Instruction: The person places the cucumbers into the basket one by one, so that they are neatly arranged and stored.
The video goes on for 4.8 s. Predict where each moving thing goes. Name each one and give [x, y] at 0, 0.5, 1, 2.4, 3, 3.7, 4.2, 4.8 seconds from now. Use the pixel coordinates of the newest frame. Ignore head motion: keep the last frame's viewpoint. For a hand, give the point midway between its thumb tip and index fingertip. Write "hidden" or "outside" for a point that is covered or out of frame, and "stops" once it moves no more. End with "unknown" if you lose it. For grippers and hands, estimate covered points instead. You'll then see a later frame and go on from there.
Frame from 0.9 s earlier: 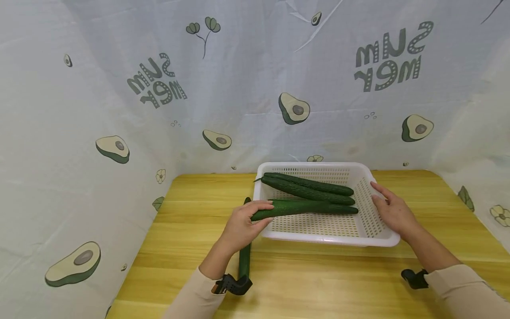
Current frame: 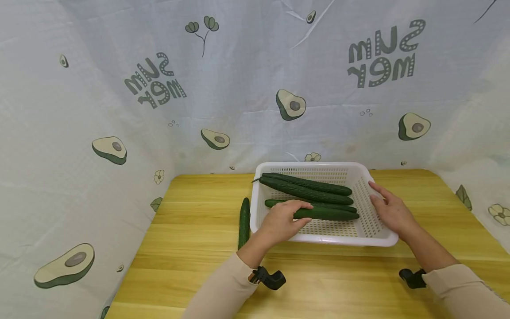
green cucumber: [243, 237] [243, 237] [243, 237] [243, 237] [243, 237] [242, 244] [238, 232] [236, 226]
left hand: [323, 215] [316, 212] [298, 211] [270, 196] [247, 201] [254, 227] [251, 221] [244, 226]

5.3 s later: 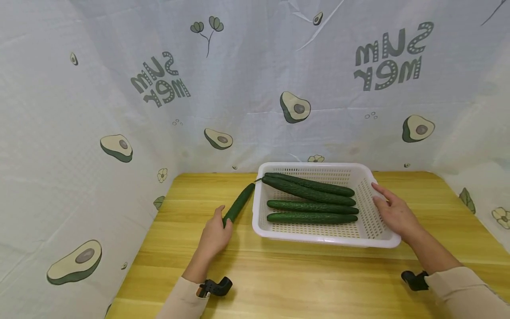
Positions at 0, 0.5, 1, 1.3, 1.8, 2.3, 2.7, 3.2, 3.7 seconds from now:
green cucumber: [231, 215] [226, 215] [225, 210] [227, 203] [233, 192] [261, 197] [286, 212] [307, 224] [315, 223]
left hand: [237, 214] [237, 217] [235, 212] [234, 208] [238, 203] [256, 210] [279, 220] [312, 227] [320, 221]

